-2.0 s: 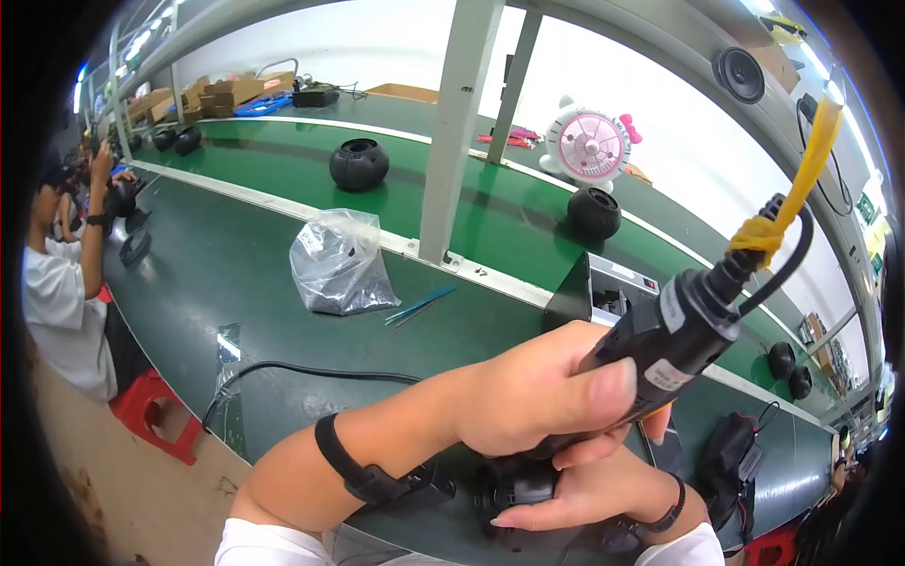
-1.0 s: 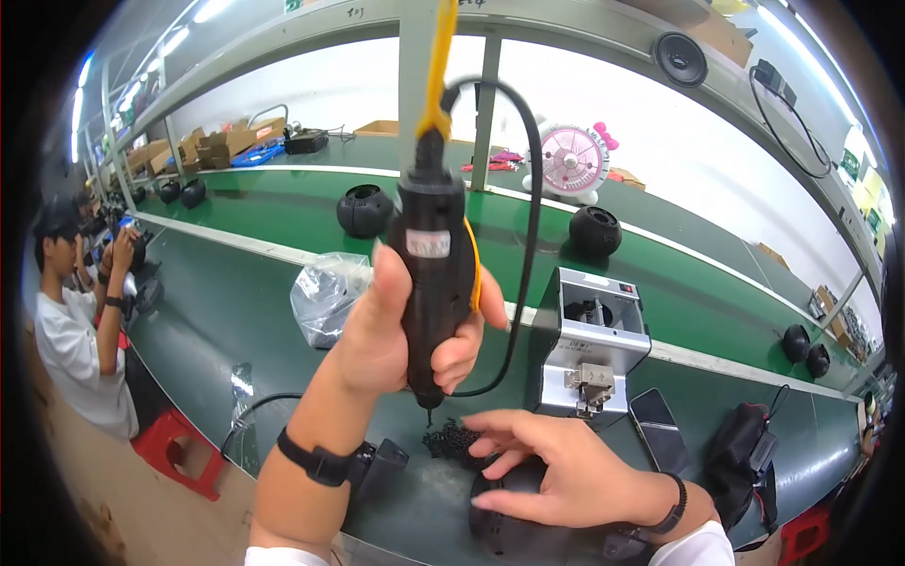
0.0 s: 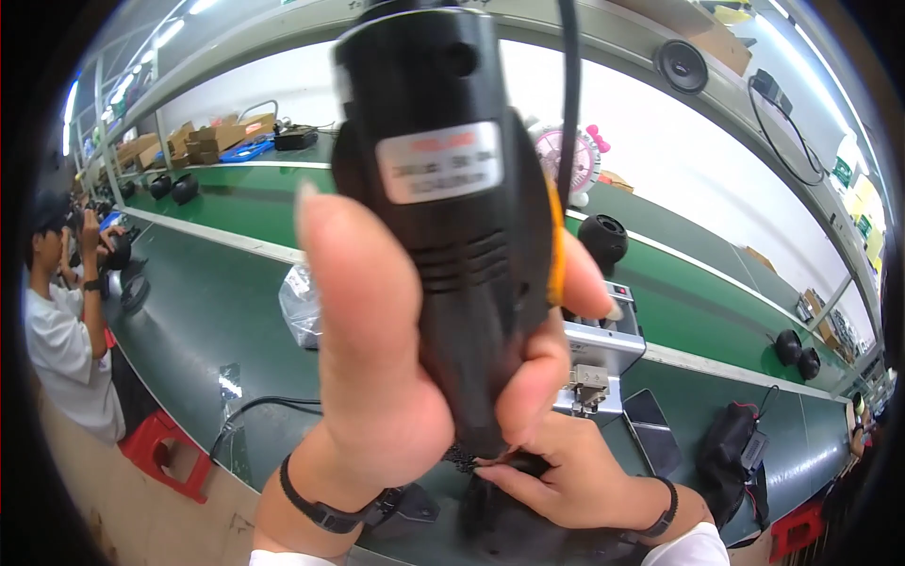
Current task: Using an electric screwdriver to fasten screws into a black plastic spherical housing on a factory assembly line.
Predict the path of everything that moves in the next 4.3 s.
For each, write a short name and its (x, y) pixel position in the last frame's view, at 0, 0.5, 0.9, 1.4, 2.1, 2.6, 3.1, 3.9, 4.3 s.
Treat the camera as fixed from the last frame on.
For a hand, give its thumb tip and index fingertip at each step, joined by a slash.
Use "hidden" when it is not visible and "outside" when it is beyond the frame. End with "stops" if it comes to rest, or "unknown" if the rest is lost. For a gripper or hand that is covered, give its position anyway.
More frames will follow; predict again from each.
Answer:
black electric screwdriver: (452, 226) (541, 268) (542, 264) (507, 256) (604, 296) (635, 374) (603, 355) (517, 307) (519, 301)
black spherical plastic housing: (509, 512) (509, 512) (509, 512) (501, 517) (511, 540) (487, 511) (479, 499) (516, 498) (509, 505)
left hand: (196, 208)/(575, 272) (463, 184)/(614, 321) (491, 202)/(611, 326) (550, 270)/(610, 329) (622, 355)/(648, 380) (679, 412)/(645, 381) (614, 369)/(613, 385) (529, 294)/(554, 315) (522, 288)/(548, 316)
right hand: (487, 478)/(487, 458) (498, 474)/(513, 440) (507, 477)/(502, 414) outside outside outside/(514, 563) outside/(485, 550) (536, 564)/(509, 544) outside/(486, 543)

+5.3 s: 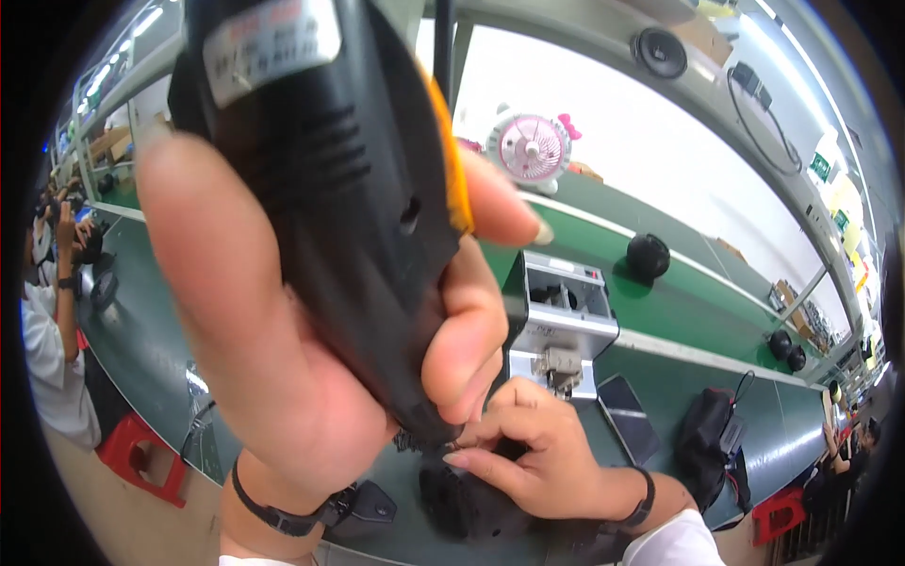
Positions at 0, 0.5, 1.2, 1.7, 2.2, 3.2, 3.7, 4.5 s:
black electric screwdriver: (339, 198) (319, 213) (364, 225) (366, 219) (387, 211) (549, 278) (501, 231) (503, 240)
black spherical plastic housing: (477, 495) (499, 494) (469, 487) (477, 483) (451, 492) (493, 491) (486, 490) (472, 491)
left hand: (94, 154)/(498, 182) (198, 96)/(415, 138) (190, 97)/(512, 196) (178, 98)/(510, 192) (219, 79)/(527, 259) (337, 209)/(594, 334) (371, 158)/(578, 292) (422, 166)/(583, 288)
right hand: (458, 460)/(458, 437) (532, 538)/(467, 474) (434, 495)/(436, 467) (494, 529)/(441, 440) (478, 538)/(458, 439) (506, 524)/(474, 434) (492, 506)/(461, 459) (483, 477)/(486, 463)

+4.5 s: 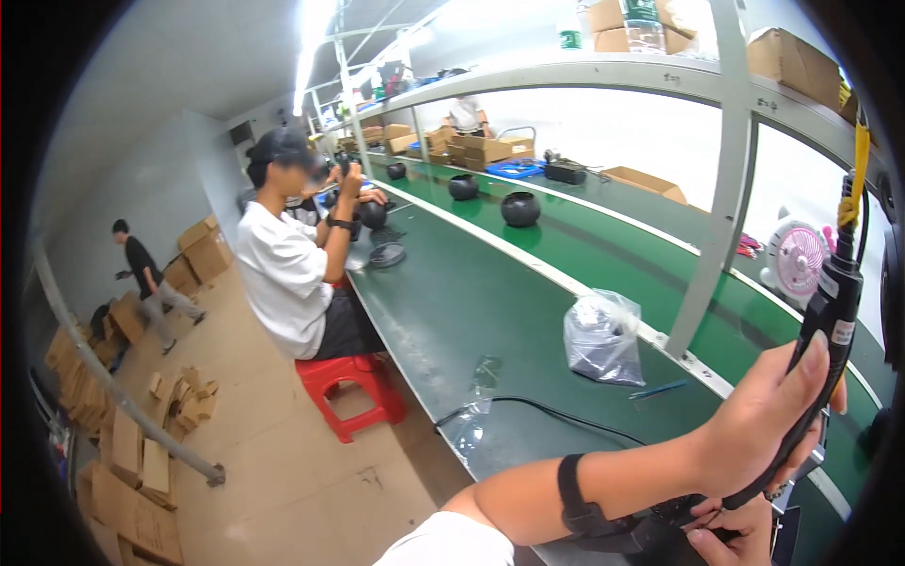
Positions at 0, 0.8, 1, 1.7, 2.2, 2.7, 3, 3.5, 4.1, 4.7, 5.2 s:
black electric screwdriver: (813, 368) (818, 378) (826, 372) (810, 373) (799, 417) (792, 421) (792, 422) (764, 382) (740, 385) (739, 368) (795, 337)
black spherical plastic housing: (679, 545) (681, 549) (693, 547) (704, 537) (701, 541) (696, 540) (695, 542) (715, 529) (729, 535) stops
left hand: (807, 326)/(829, 406) (824, 345)/(826, 424) (826, 347)/(823, 426) (737, 315)/(819, 403) (804, 355)/(807, 454) (795, 348)/(807, 456) (799, 360)/(803, 471) (778, 354)/(773, 407) (742, 353)/(746, 415) (735, 330)/(744, 399) (755, 276)/(809, 376)
right hand: (693, 537)/(703, 526) (689, 539)/(696, 523) (678, 554)/(697, 513) outside/(705, 503) outside/(712, 513) outside/(716, 513) outside/(710, 500) outside/(724, 489) (704, 533)/(708, 509) (708, 514)/(717, 494) (703, 498)/(711, 479)

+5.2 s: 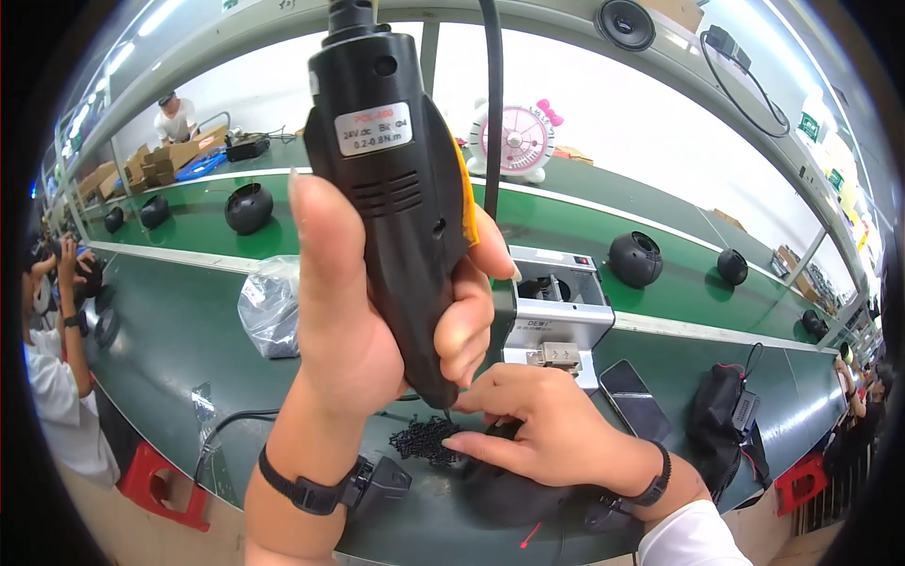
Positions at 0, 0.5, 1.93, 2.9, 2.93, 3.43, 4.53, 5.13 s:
black electric screwdriver: (400, 219) (453, 220) (489, 300) (629, 473) (634, 475) (604, 469) (416, 177) (416, 177)
black spherical plastic housing: (512, 481) (512, 481) (542, 484) (500, 463) (503, 462) (496, 450) (340, 436) (250, 245)
left hand: (241, 176)/(493, 258) (243, 177)/(515, 264) (551, 435)/(599, 336) (645, 554)/(624, 428) (642, 554)/(620, 430) (622, 547)/(593, 447) (293, 417)/(291, 363) (199, 232)/(183, 264)
right hand: (461, 440)/(460, 412) (474, 449)/(476, 436) (447, 400)/(438, 342) (507, 496)/(480, 462) (505, 493)/(477, 458) (494, 476)/(466, 446) (484, 394)/(466, 385) (437, 463)/(441, 457)

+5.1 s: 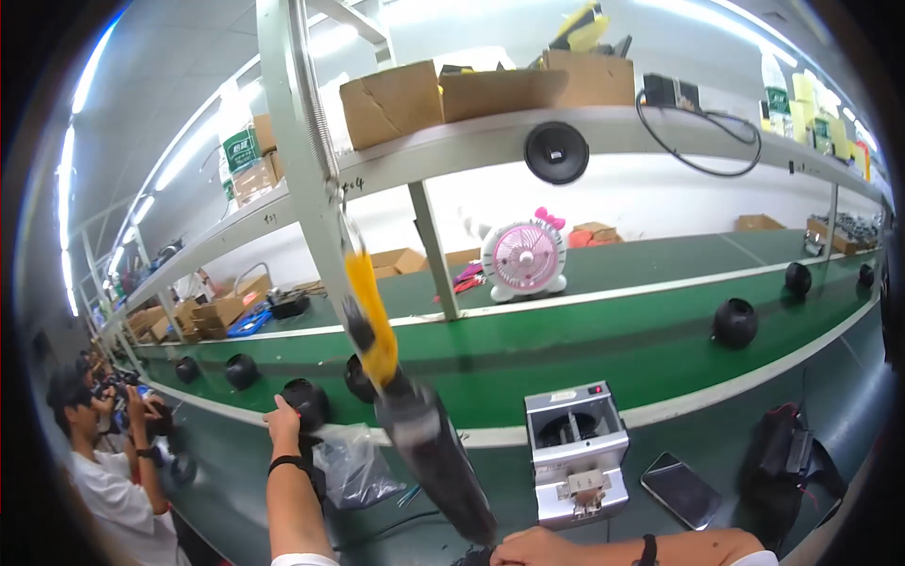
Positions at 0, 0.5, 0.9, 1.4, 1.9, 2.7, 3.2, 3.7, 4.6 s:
black electric screwdriver: (431, 453) (431, 453) (431, 453) (431, 453) (431, 453) (416, 473) (398, 452) (363, 445) (465, 440)
black spherical plastic housing: (303, 405) (322, 398) stops
black spherical plastic housing: (362, 378) (380, 366) (343, 371) outside outside outside stops
left hand: (253, 396)/(243, 421) (399, 393)/(395, 337) (376, 386)/(349, 337) outside outside/(537, 563) (412, 480)/(435, 476) (286, 489)/(426, 475) (193, 513)/(406, 491) (223, 543)/(474, 523)
right hand: outside outside outside outside outside outside outside/(482, 551) outside outside

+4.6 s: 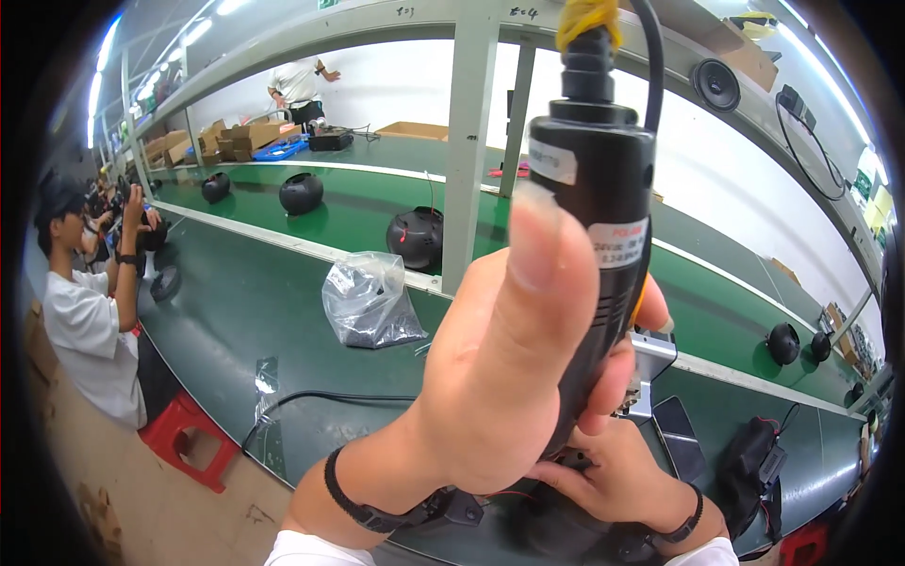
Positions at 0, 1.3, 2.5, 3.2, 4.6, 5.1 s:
black electric screwdriver: (594, 262) (624, 344) (594, 344) (530, 286) (412, 246) (435, 261)
black spherical plastic housing: (563, 518) (574, 508) (565, 475) (580, 472) (575, 493) (575, 493)
left hand: (461, 152)/(640, 324) (630, 383)/(665, 354) (656, 390)/(643, 371) (514, 224)/(576, 303) (263, 208)/(579, 260) (287, 216)/(606, 300)
right hand: (532, 474)/(545, 448) (611, 538)/(618, 508) (544, 535)/(561, 512) (549, 552)/(575, 523) (543, 453)/(543, 438) (539, 461)/(548, 446)

